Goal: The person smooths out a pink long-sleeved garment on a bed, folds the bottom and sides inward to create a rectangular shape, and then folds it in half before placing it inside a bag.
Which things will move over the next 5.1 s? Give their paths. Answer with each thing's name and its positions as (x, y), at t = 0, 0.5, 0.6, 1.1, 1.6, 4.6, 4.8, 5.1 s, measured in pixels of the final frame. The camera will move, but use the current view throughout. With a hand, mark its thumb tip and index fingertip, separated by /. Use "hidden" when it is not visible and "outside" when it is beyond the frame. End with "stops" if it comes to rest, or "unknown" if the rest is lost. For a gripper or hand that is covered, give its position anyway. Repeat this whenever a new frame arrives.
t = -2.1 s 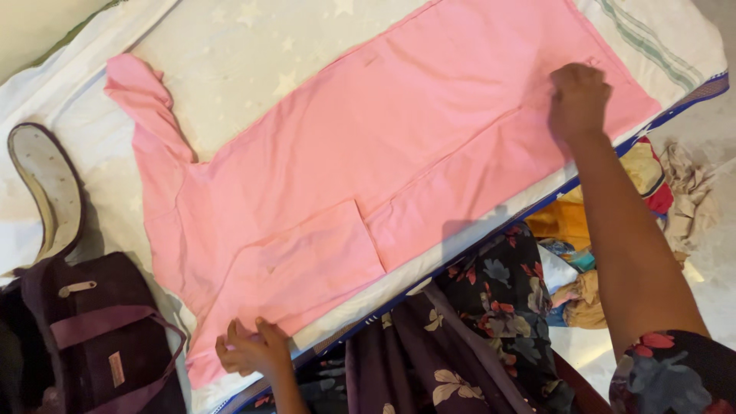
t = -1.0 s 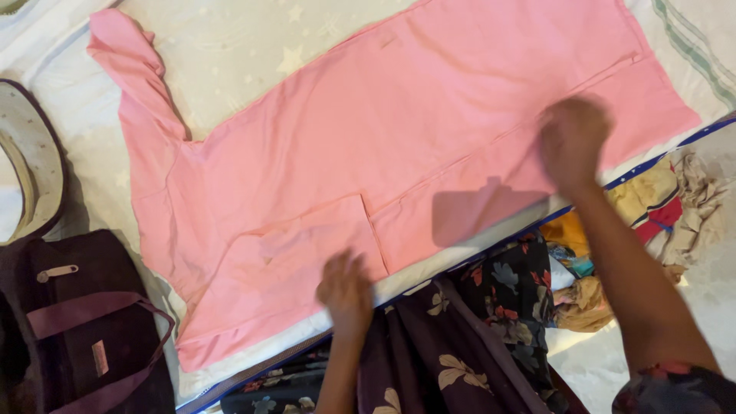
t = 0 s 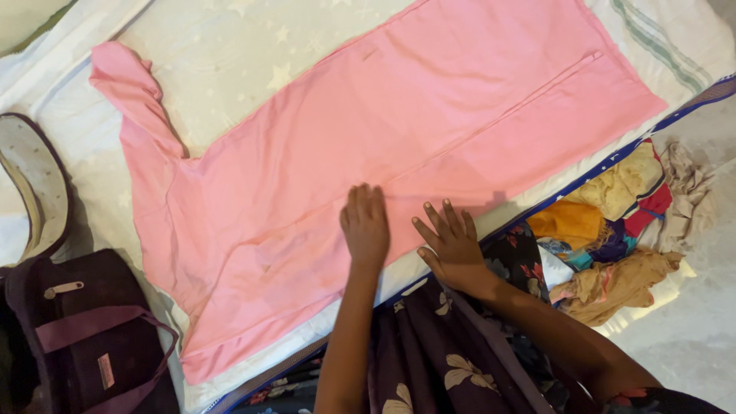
pink long-sleeved garment: (368, 159) (368, 159) (367, 156) (368, 152) (373, 149) (386, 146) stops
left hand: (379, 206)/(375, 190) (422, 218)/(409, 189) (423, 218)/(410, 189) (423, 216)/(411, 187) (424, 215)/(410, 187) (182, 372)/(182, 371) (205, 363)/(188, 372) (326, 274)/(298, 256)
right hand: (421, 249)/(414, 219) (539, 102)/(536, 81) (573, 85)/(571, 65) (602, 73)/(592, 67) (595, 67)/(592, 50) unknown

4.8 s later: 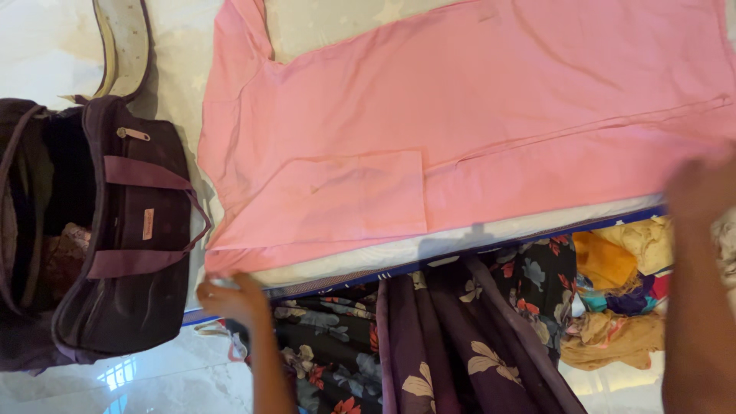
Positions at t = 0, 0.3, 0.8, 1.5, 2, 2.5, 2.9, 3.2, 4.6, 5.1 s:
pink long-sleeved garment: (454, 124) (454, 124) (454, 124) (454, 124) (445, 134) (423, 151) (426, 158) (427, 157) (443, 153) (446, 161)
left hand: (236, 271)/(219, 274) (370, 224)/(350, 198) (291, 254)/(272, 232) (238, 160)/(230, 144) (267, 79)/(267, 57) (273, 151)/(274, 137) (282, 181)/(281, 169) (278, 187)/(277, 176) (261, 208)/(262, 185) (275, 223)/(274, 201)

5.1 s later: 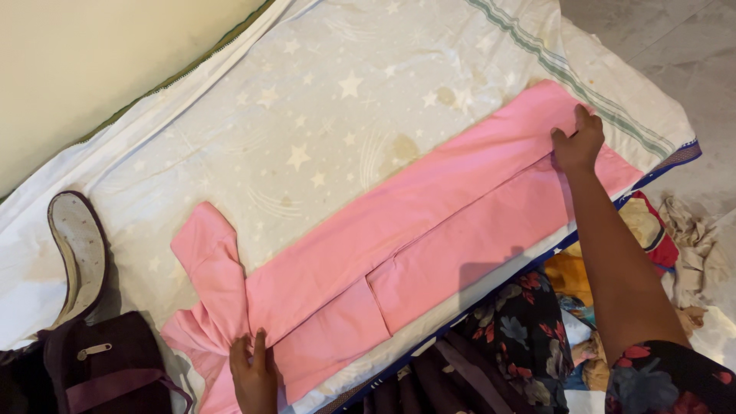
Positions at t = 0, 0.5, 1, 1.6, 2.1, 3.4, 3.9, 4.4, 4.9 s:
pink long-sleeved garment: (400, 251) (402, 244) (402, 244) (402, 244) (329, 285) (278, 324) (326, 323) (317, 333) (308, 337)
left hand: (268, 350)/(262, 330) (311, 275)/(302, 261) (349, 252)/(329, 231) (344, 250)/(325, 230) (235, 316)/(210, 315) (254, 333)/(229, 321) (220, 347)/(209, 329) (207, 354)/(182, 342) (196, 341)/(186, 326)
right hand: (553, 129)/(578, 106) (452, 156)/(482, 127) (513, 108)/(541, 83) (360, 252)/(358, 220) (350, 248)/(352, 218) outside outside outside outside

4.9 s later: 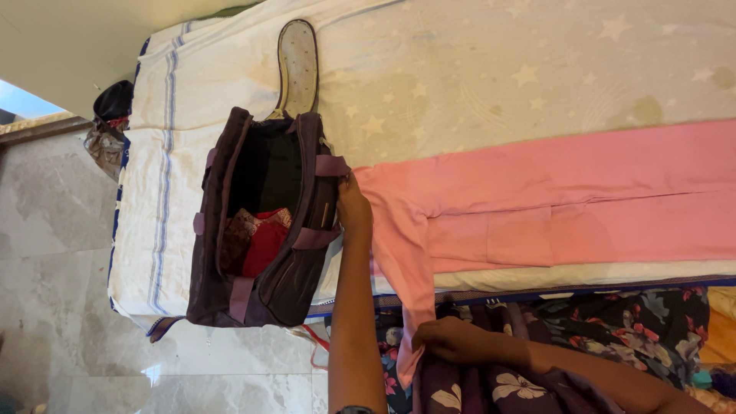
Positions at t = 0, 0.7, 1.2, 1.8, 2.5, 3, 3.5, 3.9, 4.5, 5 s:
pink long-sleeved garment: (554, 205) (555, 198) (564, 193) (556, 192) (553, 200) (558, 196) (563, 201) (566, 199) stops
left hand: (354, 192)/(351, 176) (361, 186)/(355, 178) (369, 171)/(358, 168) (371, 194)/(366, 176) (372, 220)/(361, 204) (365, 205)/(362, 180) (365, 196)/(367, 184) (364, 192)/(365, 177) (368, 176)/(369, 167) (392, 168)/(395, 156)
right hand: (432, 351)/(417, 347) (429, 361)/(416, 364) (435, 336)/(424, 342) (446, 317)/(420, 295) (529, 195)/(534, 175) (556, 191)/(556, 184) (556, 184)/(564, 175) (558, 202)/(557, 180) (557, 205)/(566, 182) (464, 216)/(470, 184)

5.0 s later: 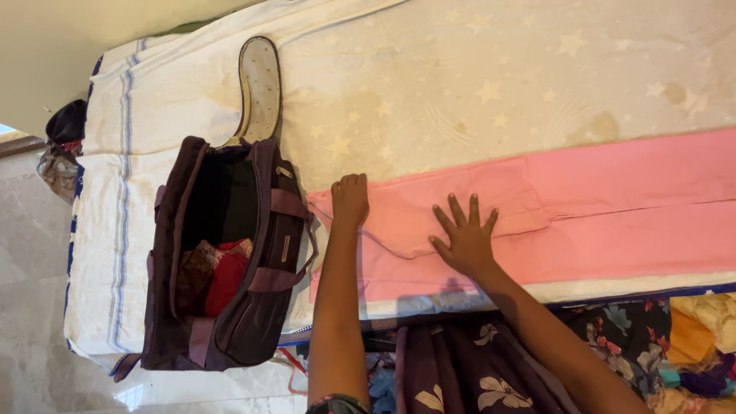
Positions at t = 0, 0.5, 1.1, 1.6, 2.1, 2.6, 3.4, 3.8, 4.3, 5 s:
left hand: (361, 189)/(364, 177) (341, 188)/(335, 188) (352, 197)/(347, 185) (337, 204)/(320, 186) (382, 200)/(364, 182) (439, 216)/(429, 191) (417, 259)/(418, 248) (432, 249)/(426, 237) (366, 199)/(352, 182) (381, 209)/(357, 194)
right hand: (434, 238)/(439, 206) (433, 241)/(439, 208) (433, 238)/(440, 206) (435, 236)/(441, 205) (439, 221)/(446, 193) (489, 195)/(509, 168) (539, 220)/(543, 210) (512, 223)/(517, 212) (470, 213)/(475, 186) (474, 218)/(480, 190)

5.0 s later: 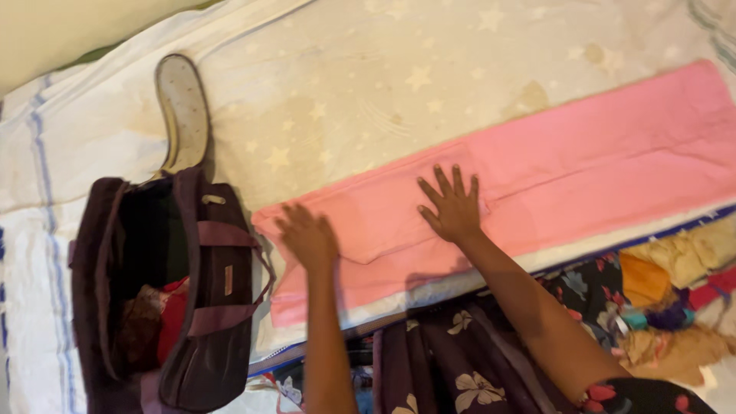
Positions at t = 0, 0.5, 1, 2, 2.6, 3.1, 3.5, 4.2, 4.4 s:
left hand: (325, 215)/(297, 203) (399, 227)/(384, 203) (440, 254)/(430, 236) (457, 265)/(461, 249) (465, 272)/(466, 248) (479, 255)/(467, 226) (477, 258)/(467, 232) (433, 232)/(426, 208) unknown
right hand: (420, 207)/(420, 178) (501, 174)/(506, 145) (481, 237)/(488, 228) (461, 224)/(469, 208) (482, 218)/(484, 193) (485, 216)/(482, 196) (482, 220)/(476, 207) (442, 215)/(454, 184) (467, 201)/(481, 172)

